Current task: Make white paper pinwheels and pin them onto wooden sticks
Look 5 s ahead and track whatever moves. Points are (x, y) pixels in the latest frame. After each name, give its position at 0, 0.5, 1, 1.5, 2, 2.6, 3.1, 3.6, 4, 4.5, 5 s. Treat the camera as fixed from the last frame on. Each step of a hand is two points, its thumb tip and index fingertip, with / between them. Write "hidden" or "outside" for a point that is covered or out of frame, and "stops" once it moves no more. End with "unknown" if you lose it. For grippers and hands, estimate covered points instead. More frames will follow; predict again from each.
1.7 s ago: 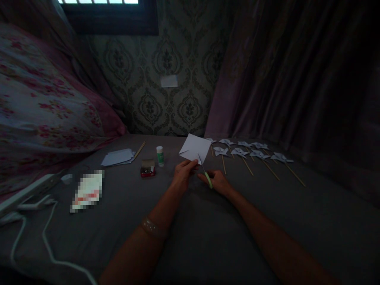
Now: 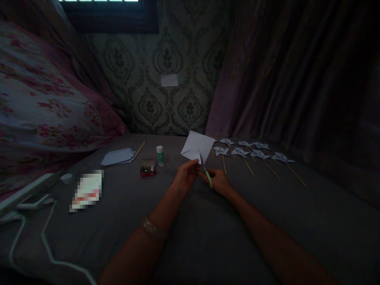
white paper square: (198, 147) (198, 147) (197, 147) (198, 147) (186, 149) (199, 154) (202, 158) (201, 162) (204, 161) (207, 155) (201, 157)
green-handled scissors: (206, 171) (206, 171) (206, 171) (206, 171) (214, 165) (226, 161) (225, 161) (221, 163) (222, 162) (226, 161) (218, 163)
left hand: (199, 160)/(197, 162) (200, 160)/(198, 163) (200, 160)/(198, 163) (199, 160)/(197, 162) (189, 159)/(185, 160) (193, 164)/(190, 164) (193, 163)/(191, 164) (192, 165)/(191, 165) (177, 157)/(170, 152) (197, 158)/(196, 164) (204, 167)/(198, 170)
right hand: (198, 174)/(206, 182) (202, 176)/(206, 181) (202, 177)/(205, 181) (202, 177)/(205, 182) (207, 168)/(208, 172) (218, 159)/(216, 165) (216, 161)/(216, 167) (213, 164)/(214, 169) (213, 166)/(214, 168) (217, 160)/(217, 165) (211, 161)/(211, 166)

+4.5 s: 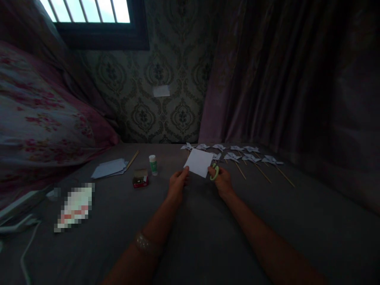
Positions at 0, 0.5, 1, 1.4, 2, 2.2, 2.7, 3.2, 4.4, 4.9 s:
white paper square: (199, 162) (193, 164) (185, 159) (190, 160) (194, 164) (188, 160) (184, 157) (186, 158) stops
green-handled scissors: (217, 167) (210, 169) (211, 165) (212, 170) (210, 174) (209, 175) (202, 186) stops
left hand: (189, 166)/(189, 172) (197, 174)/(191, 177) (190, 170)/(186, 173) (197, 171)/(191, 176) (201, 177)/(199, 180) (196, 173)/(193, 177) (194, 170)/(190, 173) stops
right hand: (209, 167)/(210, 172) (203, 168)/(203, 173) (202, 166)/(205, 175) (202, 172)/(204, 176) unknown

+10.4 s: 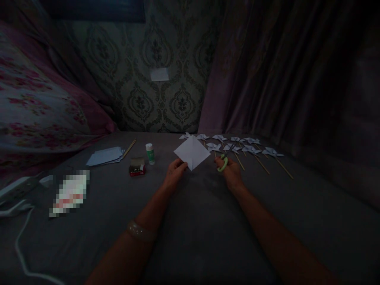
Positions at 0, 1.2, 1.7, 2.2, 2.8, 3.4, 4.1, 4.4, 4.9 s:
white paper square: (192, 152) (199, 162) (201, 156) (201, 156) (200, 154) (191, 146) (184, 146) stops
green-handled scissors: (226, 158) (218, 163) (222, 160) (222, 160) (221, 161) (216, 162) (202, 176) stops
left hand: (188, 164)/(189, 166) (189, 161)/(187, 164) (189, 156)/(187, 163) (202, 167)/(198, 170) (203, 167)/(197, 170) (194, 160)/(189, 164) (190, 157)/(185, 161) stops
right hand: (215, 158)/(215, 160) (208, 166)/(209, 167) (211, 162)/(211, 165) (211, 162)/(212, 166) (209, 162)/(212, 166) (207, 161)/(210, 169) (193, 178)/(200, 186) stops

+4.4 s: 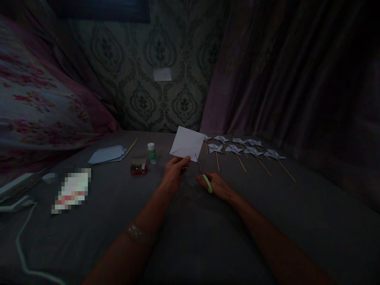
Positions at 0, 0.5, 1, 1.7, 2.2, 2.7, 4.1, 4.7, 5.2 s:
white paper square: (188, 144) (188, 144) (188, 144) (188, 144) (188, 144) (188, 144) (197, 147) stops
left hand: (192, 157)/(187, 161) (192, 157)/(187, 161) (192, 158)/(187, 161) (193, 157)/(187, 162) (192, 158)/(187, 162) (192, 157)/(187, 162) (199, 162)/(195, 166) stops

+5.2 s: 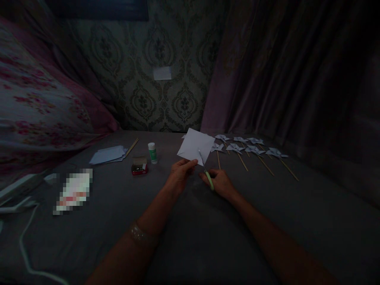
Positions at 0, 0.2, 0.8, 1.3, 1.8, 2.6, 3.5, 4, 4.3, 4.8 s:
white paper square: (196, 146) (196, 147) (196, 147) (196, 147) (184, 151) (195, 168) stops
green-handled scissors: (206, 171) (206, 172) (206, 171) (206, 171) (216, 183) (267, 194) (275, 191) (278, 194) (274, 189) (274, 189)
left hand: (199, 161)/(194, 164) (199, 161)/(194, 164) (198, 161)/(195, 162) (197, 162)/(195, 162) (189, 161)/(186, 164) (183, 165)/(181, 161) (189, 173)/(192, 171) (187, 172)/(191, 170) (182, 169)/(185, 168) (154, 152)/(148, 149)
right hand: (200, 175)/(207, 183) (200, 174)/(207, 183) (200, 175)/(206, 183) (199, 175)/(206, 182) (211, 189)/(222, 193) (258, 198)/(274, 200) (275, 200)/(278, 194) (276, 198)/(280, 203) (275, 196)/(283, 205) (272, 185)/(272, 190)

